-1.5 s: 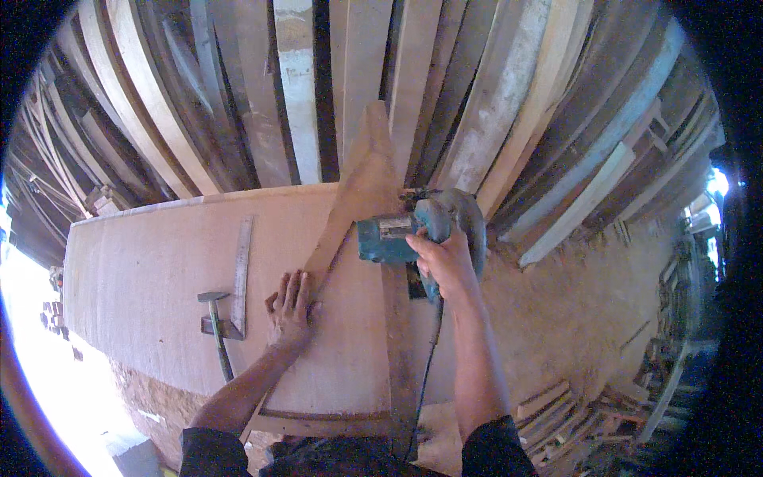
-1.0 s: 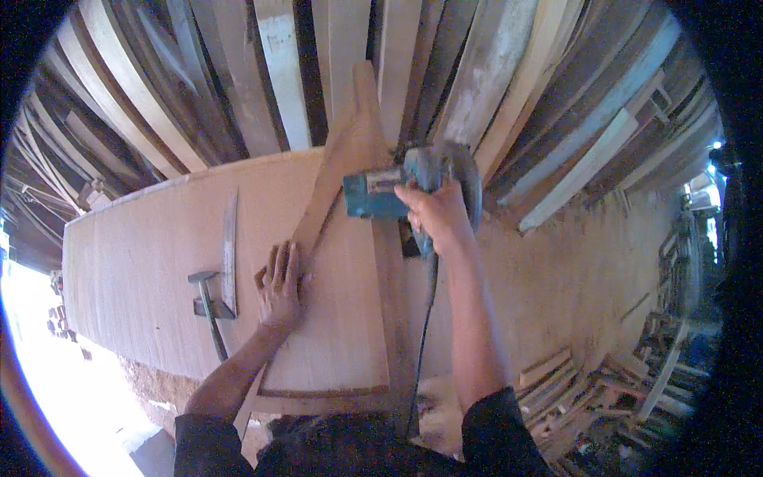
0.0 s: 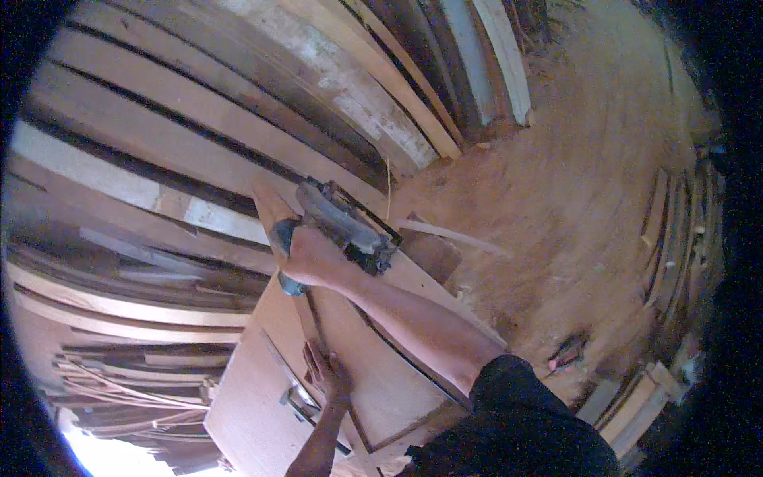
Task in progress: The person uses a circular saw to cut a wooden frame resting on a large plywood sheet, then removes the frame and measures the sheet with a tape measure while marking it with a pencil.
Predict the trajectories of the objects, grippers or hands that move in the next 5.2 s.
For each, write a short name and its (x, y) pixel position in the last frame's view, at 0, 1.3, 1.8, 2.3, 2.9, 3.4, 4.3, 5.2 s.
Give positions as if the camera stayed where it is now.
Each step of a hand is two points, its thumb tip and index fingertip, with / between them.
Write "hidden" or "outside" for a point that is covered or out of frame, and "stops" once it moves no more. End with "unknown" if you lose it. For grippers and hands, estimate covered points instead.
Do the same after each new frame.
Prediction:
teal circular saw: (334, 231) (326, 225) (323, 222) (315, 220) (313, 217) (316, 215) (577, 432) (583, 347)
left hand: (334, 354)/(310, 343) (331, 358)/(308, 345) (331, 359)/(309, 345) (333, 360)/(308, 347) (333, 359)/(309, 347) (337, 356)/(313, 344) (342, 333)/(318, 322) (416, 311)/(386, 293)
right hand: (293, 261)/(299, 260) (285, 259)/(288, 255) (281, 255)/(283, 250) (272, 249)/(278, 245) (262, 245)/(275, 233) (278, 245)/(284, 232) (587, 400)/(600, 380) (560, 354)/(565, 343)

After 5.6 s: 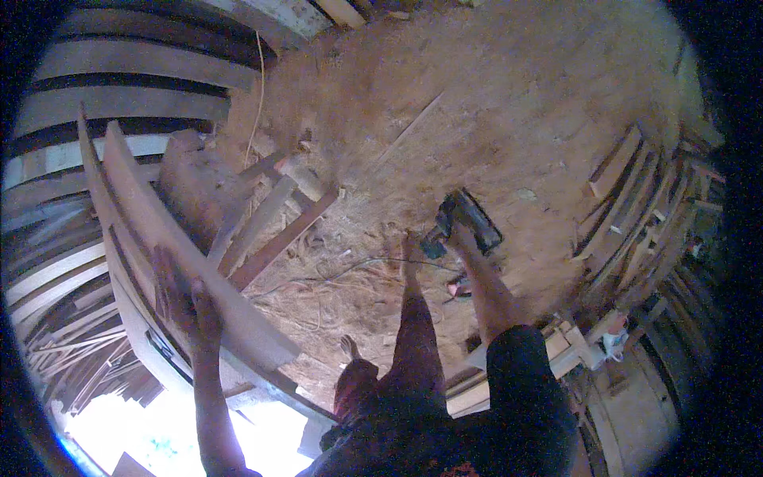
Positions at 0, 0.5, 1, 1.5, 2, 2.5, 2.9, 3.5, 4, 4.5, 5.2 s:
teal circular saw: (465, 227) (449, 183) (451, 189) (436, 201) stops
triangular wooden frame: (125, 274) (125, 274) (125, 274) (125, 274) (125, 274) (125, 274) (125, 274) (136, 333) (143, 318) stops
metal try square: (132, 314) (132, 314) (132, 314) (132, 314) (132, 314) (137, 276) (113, 297) (190, 302) (205, 233) (213, 216) (205, 225)
left hand: (197, 278)/(162, 252) (168, 304)/(141, 290) (170, 308)/(140, 297) (217, 278)/(178, 254) (194, 270)/(172, 245) (169, 288)/(158, 284) (156, 301)/(140, 295) (297, 354)/(228, 334) (270, 351)/(222, 336) stops
right hand: (442, 236)/(449, 219) (446, 214)/(446, 211) (453, 227)/(454, 221) (444, 249)/(444, 243) (465, 270)/(466, 260) (475, 321)/(472, 317) (443, 334)/(447, 322) (274, 297)/(288, 278) (243, 200)/(273, 159) (256, 181)/(286, 145) (243, 181)/(268, 140)

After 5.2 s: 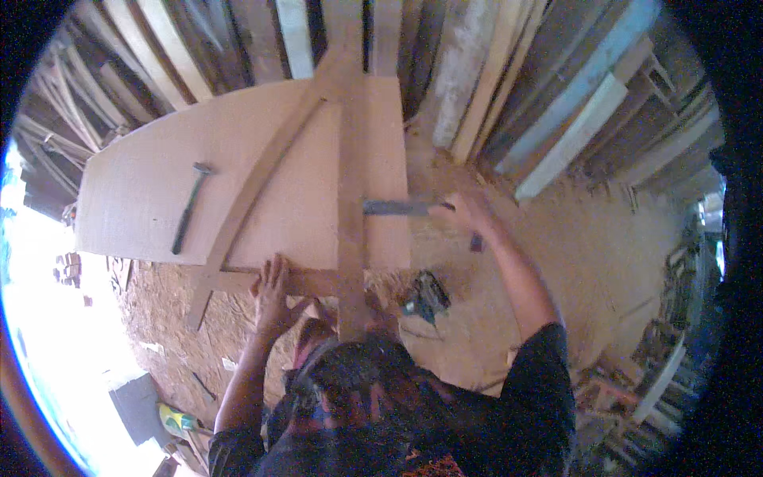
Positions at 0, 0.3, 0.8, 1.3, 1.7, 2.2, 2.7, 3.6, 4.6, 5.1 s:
triangular wooden frame: (256, 181) (261, 176) (257, 201) stops
metal try square: (411, 209) (423, 207) (426, 245) (209, 298) (239, 419) (260, 434) (175, 385) (137, 350) (70, 219) (76, 208)
green-handled hammer: (191, 205) (191, 205) (191, 205) (191, 205) (191, 205) (218, 200) (188, 204) (111, 240) (103, 227) (77, 216)
left hand: (308, 301)/(283, 259) (315, 299)/(289, 259) (326, 309)/(318, 273) (278, 342)/(277, 332) (271, 397)/(270, 395) (256, 389)/(259, 388) (193, 363)/(195, 362) (155, 332)/(157, 337) (82, 238)/(81, 233) (86, 226)/(85, 217)
right hand: (429, 210)/(443, 206) (443, 222)/(451, 231) (428, 264)/(425, 272) (241, 308)/(244, 297) (234, 245)/(239, 229) (227, 209)/(249, 181) (208, 221)/(219, 208) (132, 250)/(138, 238) (114, 248)/(121, 244) (84, 229)/(88, 222)

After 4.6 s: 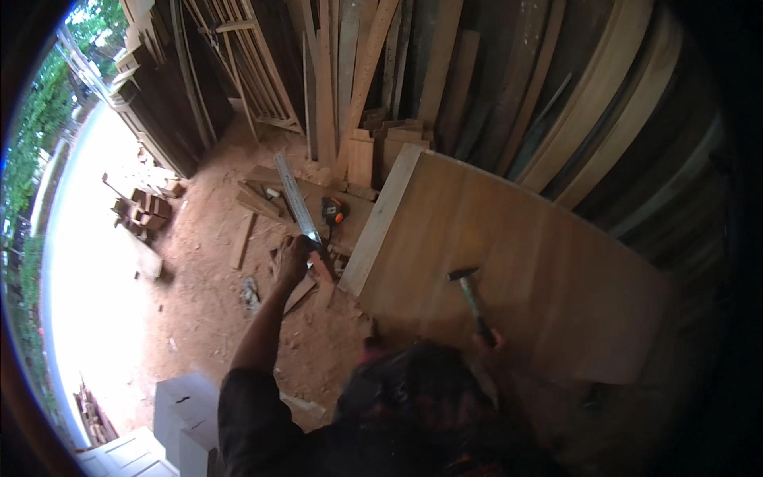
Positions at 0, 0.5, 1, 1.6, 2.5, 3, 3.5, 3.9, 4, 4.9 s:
triangular wooden frame: (650, 349) (650, 349) (650, 349) (650, 349) (650, 349) (650, 349) (657, 334) (645, 324) (645, 326) (642, 337)
metal try square: (299, 209) (311, 194) (303, 195) stops
green-handled hammer: (473, 303) (391, 243) (348, 234) stops
left hand: (308, 255)/(310, 246) (316, 234)/(317, 218) (317, 290)/(306, 274) (403, 356)/(406, 353) (562, 383)/(569, 376) (596, 381)/(611, 357) (600, 383)/(615, 358) (596, 371)/(608, 355) (601, 371)/(612, 357) (607, 378)/(616, 364)
right hand: (473, 338)/(481, 334) (399, 277)/(409, 266) (349, 282)/(359, 259) (476, 370)/(478, 366) (506, 435)/(503, 434) (559, 451)/(556, 449) (642, 395)/(642, 392) (641, 370)/(635, 369) (644, 369)/(636, 367) (642, 374)/(634, 374)

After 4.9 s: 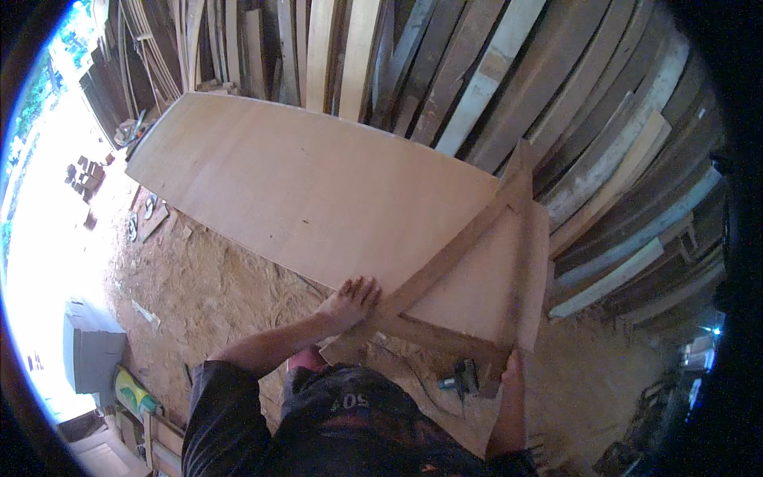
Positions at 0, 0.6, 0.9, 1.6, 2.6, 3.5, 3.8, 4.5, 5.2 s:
triangular wooden frame: (444, 260) (446, 251) (440, 245) (395, 214) (162, 272) (136, 209) (141, 200) (132, 209) (106, 190)
left hand: (363, 308)/(375, 289) (355, 305)/(372, 285) (344, 303)/(368, 283) (356, 205)/(353, 205) (129, 336)/(142, 338) (105, 270)/(113, 277) (96, 245)/(101, 252) (107, 217)/(110, 222) (97, 218)/(99, 221)
right hand: (515, 344)/(505, 345) (513, 341)/(499, 343) (537, 326)/(526, 324) (436, 281)/(429, 284) (261, 274)/(266, 278) (164, 207)/(173, 211) (155, 206)/(163, 209) (153, 206)/(155, 211) (149, 163)/(162, 159)

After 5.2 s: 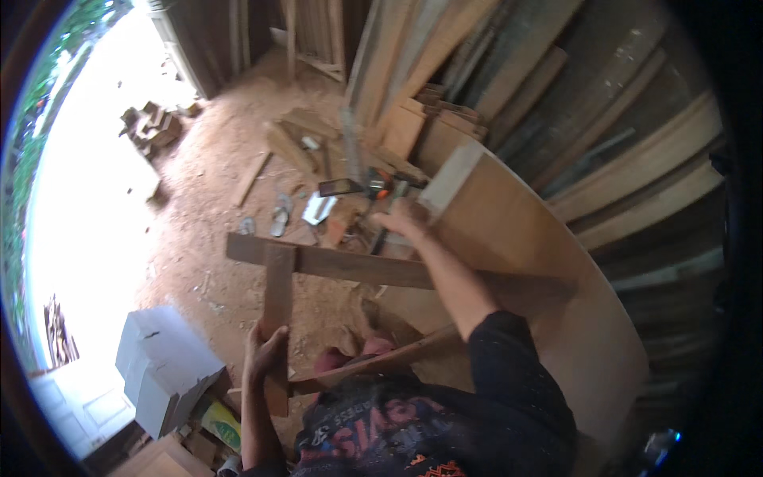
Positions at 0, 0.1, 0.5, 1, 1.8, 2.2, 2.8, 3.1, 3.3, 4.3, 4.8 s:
triangular wooden frame: (405, 354) (409, 353) (399, 347) (363, 356) (360, 361) (375, 350) (400, 335) (398, 336) (395, 338) (397, 333) (399, 332)
green-handled hammer: (386, 227) (390, 216) (456, 171) (364, 322) (298, 310) (418, 348) (473, 331) (468, 324) (463, 324) (441, 391) (456, 375)
left hand: (285, 328)/(281, 323) (284, 324)/(280, 321) (280, 308)/(277, 311) (275, 301)/(272, 305) (277, 307)/(271, 308) (272, 303)/(265, 308) (267, 295)/(266, 299) (268, 298)/(266, 303) (268, 297)/(267, 305) (272, 292)/(267, 304) (268, 295)/(263, 299)
right hand: (379, 219)/(397, 213) (379, 215)/(394, 214) (433, 168)/(430, 181) (385, 315)/(397, 290) (338, 306)/(339, 279) (418, 343)/(438, 323) (460, 326)/(480, 310) (460, 318)/(478, 298) (457, 320)/(475, 301) (434, 387)/(452, 373) (447, 367)/(466, 351)

